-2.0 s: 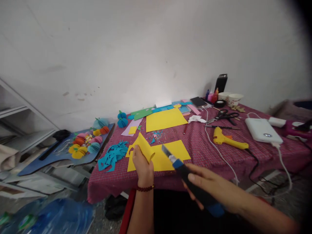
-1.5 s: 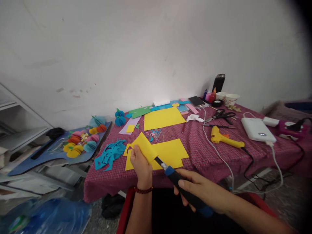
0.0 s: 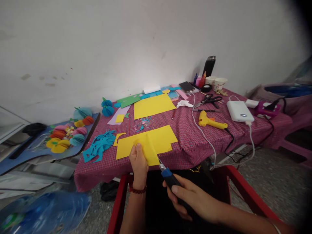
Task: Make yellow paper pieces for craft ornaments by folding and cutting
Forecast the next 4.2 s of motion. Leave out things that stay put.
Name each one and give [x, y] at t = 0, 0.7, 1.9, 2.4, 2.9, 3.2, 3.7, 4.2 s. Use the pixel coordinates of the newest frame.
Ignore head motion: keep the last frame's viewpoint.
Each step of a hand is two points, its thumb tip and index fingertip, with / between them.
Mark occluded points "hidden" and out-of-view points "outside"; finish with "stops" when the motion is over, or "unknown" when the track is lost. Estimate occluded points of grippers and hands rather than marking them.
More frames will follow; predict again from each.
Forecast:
blue and black utility knife: [175, 187] [179, 186] [179, 180] [185, 173] [187, 132] [198, 133] stops
small yellow paper piece: [149, 150] [158, 157] [160, 162] [158, 160] [155, 157] [152, 154] [155, 146] [166, 128]
small yellow paper piece: hidden hidden hidden hidden hidden hidden [143, 149] [139, 130]
left hand: [140, 144]/[143, 148] [149, 148]/[152, 156] [153, 152]/[156, 158] [148, 151]/[151, 157] unknown
right hand: [170, 186]/[165, 187] [172, 183]/[169, 185] [172, 176]/[173, 185] [181, 176]/[175, 176] [187, 135]/[184, 131] [164, 151]/[164, 155] [157, 142]/[157, 145] [168, 128]/[166, 126]

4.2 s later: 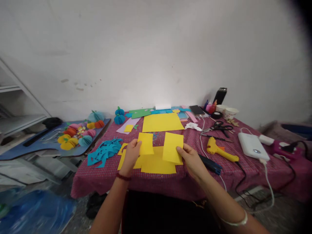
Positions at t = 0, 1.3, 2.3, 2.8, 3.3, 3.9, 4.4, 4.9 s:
small yellow paper piece: [173, 148] [170, 169] [170, 163] [170, 165] [169, 161] [170, 163] [174, 168] [176, 193]
left hand: [142, 142]/[141, 147] [161, 166]/[159, 167] [158, 155]/[166, 165] [169, 165]/[168, 160] [166, 163]/[165, 158] [172, 166]/[167, 177] [173, 168]/[170, 180] [179, 183]/[168, 194]
right hand: [176, 148]/[174, 146] [173, 163]/[174, 167] [178, 160]/[177, 165] [178, 160]/[177, 168] [184, 152]/[173, 155] [172, 163]/[175, 166] [179, 157]/[184, 165] [177, 181]/[186, 191]

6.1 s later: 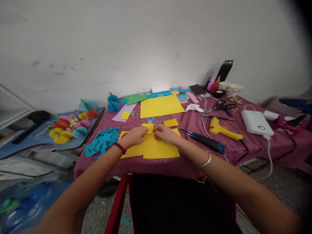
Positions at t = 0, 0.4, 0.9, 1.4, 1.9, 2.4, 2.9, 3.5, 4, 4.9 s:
small yellow paper piece: [148, 129] [148, 129] [175, 150] [176, 156] [179, 156] [179, 159] [178, 160] [179, 158] [185, 147] [173, 155]
left hand: [143, 136]/[148, 133] [145, 130]/[146, 129] [164, 159]/[167, 159] [166, 153]/[164, 159] [168, 154]/[164, 160] [171, 156]/[167, 157] [157, 139]/[166, 154] [174, 155]/[165, 161] [173, 147]/[169, 156] [166, 158]/[165, 167]
right hand: [155, 134]/[153, 132] [157, 124]/[155, 129] [175, 147]/[176, 152] [178, 155]/[182, 161] [181, 156]/[187, 161] [181, 150]/[187, 160] [180, 147]/[184, 155] [174, 151]/[175, 150] [184, 149]/[190, 155] [184, 155]/[185, 169]

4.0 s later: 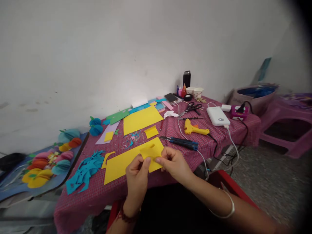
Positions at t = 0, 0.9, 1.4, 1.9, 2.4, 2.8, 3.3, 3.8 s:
small yellow paper piece: [151, 132] [151, 132] [149, 132] [138, 140] [124, 154] [128, 154] [138, 159] [119, 143]
small yellow paper piece: [152, 157] [147, 166] [129, 157] [130, 154] [123, 155] [127, 156] [137, 160] [119, 145]
left hand: [147, 158]/[146, 167] [143, 171]/[144, 179] [133, 159]/[135, 157] [134, 152]/[124, 146] [126, 150]/[127, 150] [128, 154]/[131, 149] [134, 159]/[139, 159] [117, 141]/[115, 151]
right hand: [154, 158]/[163, 161] [155, 164]/[159, 176] [147, 131]/[146, 128] [135, 139]/[134, 141] [130, 168]/[122, 163] [126, 154]/[123, 151] [126, 152]/[126, 166] [136, 139]/[133, 140]

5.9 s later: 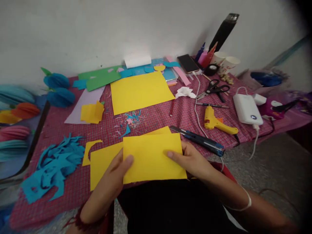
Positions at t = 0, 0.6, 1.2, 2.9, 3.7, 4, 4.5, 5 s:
rectangular yellow paper sheet: [154, 157] [166, 180] [161, 182] [171, 192] [167, 186] [170, 177] [175, 178] [177, 185]
left hand: [136, 152]/[140, 144] [157, 227]/[148, 191] [161, 212]/[156, 185] outside/[147, 223] outside [145, 226]/outside [149, 227]/outside [151, 231]/outside
right hand: [165, 153]/[158, 149] [207, 217]/[187, 187] [195, 214]/[179, 191] [206, 210]/[194, 195] [213, 216]/[199, 208] [212, 204]/[202, 202] [210, 202]/[202, 195] [212, 205]/[202, 186]

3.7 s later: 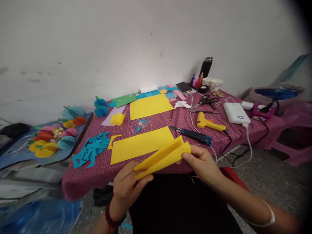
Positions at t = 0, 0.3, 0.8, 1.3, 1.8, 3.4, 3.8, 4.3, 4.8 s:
rectangular yellow paper sheet: [162, 158] [165, 153] [166, 153] [168, 157] [170, 157] [175, 166] [178, 167] [180, 179] [178, 176]
left hand: [148, 175]/[150, 172] [144, 166]/[145, 178] [145, 163]/[144, 172] [146, 167]/[142, 177] [147, 163]/[142, 168] [157, 174]/[154, 178] [167, 180]/[170, 167] [181, 164]/[181, 170] [177, 165]/[179, 170]
right hand: [181, 154]/[178, 160] [183, 150]/[181, 157] [184, 153]/[181, 152] [183, 151]/[180, 147] [184, 152]/[188, 155] [190, 146]/[206, 156] [184, 149]/[184, 138] [181, 158]/[178, 150] [185, 156]/[173, 150]

